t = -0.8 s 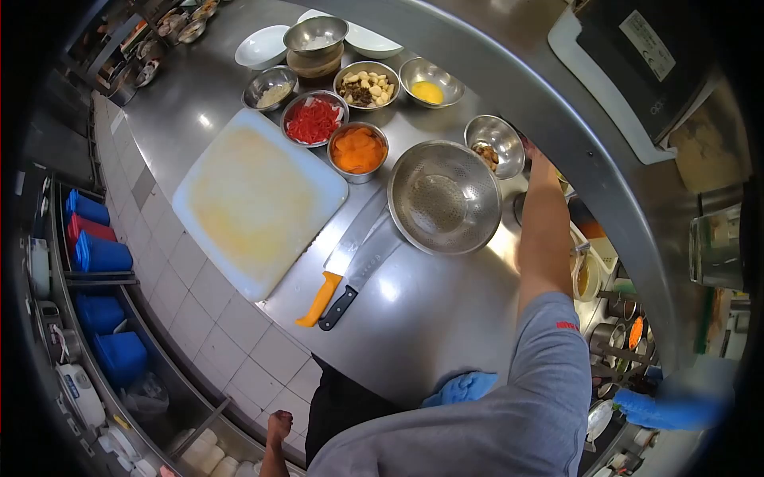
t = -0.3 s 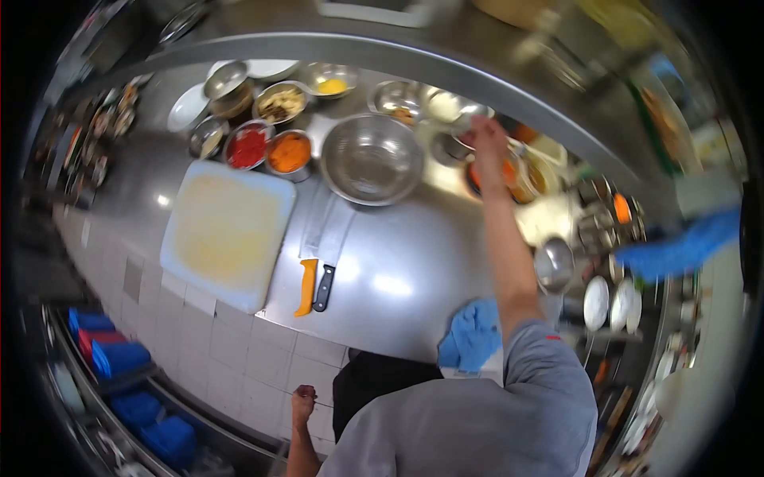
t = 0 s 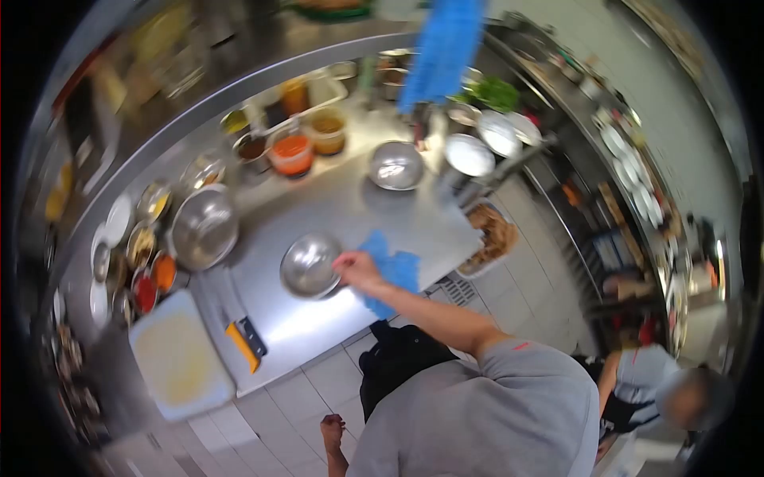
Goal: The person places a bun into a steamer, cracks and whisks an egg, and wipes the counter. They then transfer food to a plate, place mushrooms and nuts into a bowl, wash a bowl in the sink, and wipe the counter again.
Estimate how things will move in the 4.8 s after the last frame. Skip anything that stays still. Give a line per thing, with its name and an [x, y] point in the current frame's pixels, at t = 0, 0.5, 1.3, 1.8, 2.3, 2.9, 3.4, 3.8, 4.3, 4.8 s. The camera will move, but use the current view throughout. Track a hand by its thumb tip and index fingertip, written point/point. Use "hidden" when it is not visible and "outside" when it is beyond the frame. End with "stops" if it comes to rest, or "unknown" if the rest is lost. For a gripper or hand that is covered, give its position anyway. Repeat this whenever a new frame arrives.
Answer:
white egg: hidden hidden hidden hidden hidden [595, 60] [596, 77] [585, 190] [480, 229] [464, 229]
left hand: [336, 418]/[339, 416] [392, 344]/[391, 345] [499, 258]/[494, 261] [539, 169]/[538, 170] [536, 186]/[538, 188] [562, 187]/[561, 191] [578, 250]/[576, 252] [589, 286]/[589, 285] [589, 315]/[588, 314] [532, 363]/[532, 361]
right hand: [334, 264]/[332, 266] [427, 277]/[426, 259] [601, 211]/[600, 211] [623, 130]/[622, 129] [600, 71]/[601, 68] [592, 61]/[593, 61] [600, 74]/[590, 71] [586, 187]/[581, 194] [484, 239]/[474, 229] [467, 234]/[457, 223]

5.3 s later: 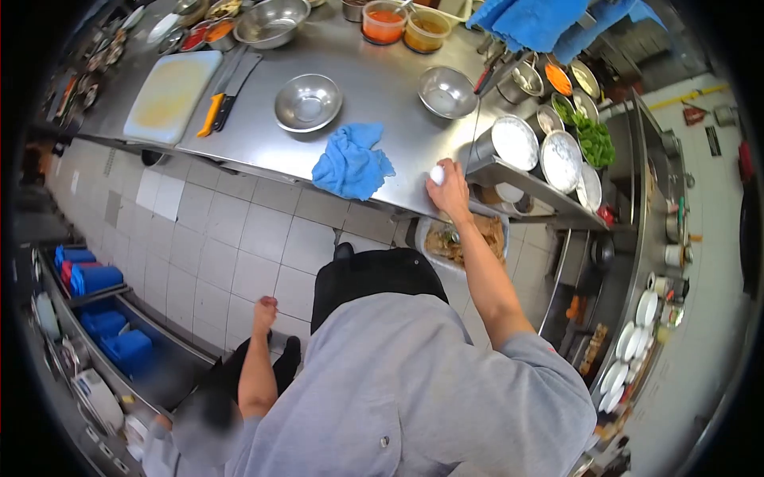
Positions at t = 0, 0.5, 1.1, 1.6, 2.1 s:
white egg: [437, 175] [439, 182] [446, 187] [456, 190] [460, 188]
left hand: [272, 302]/[275, 303] [290, 256]/[291, 258] [275, 289]/[281, 289] [320, 293]/[322, 295] [331, 253]/[329, 253]
right hand: [430, 181]/[441, 165] [429, 186]/[444, 173] [436, 189]/[453, 179] [452, 195]/[464, 180] [454, 194]/[463, 180]

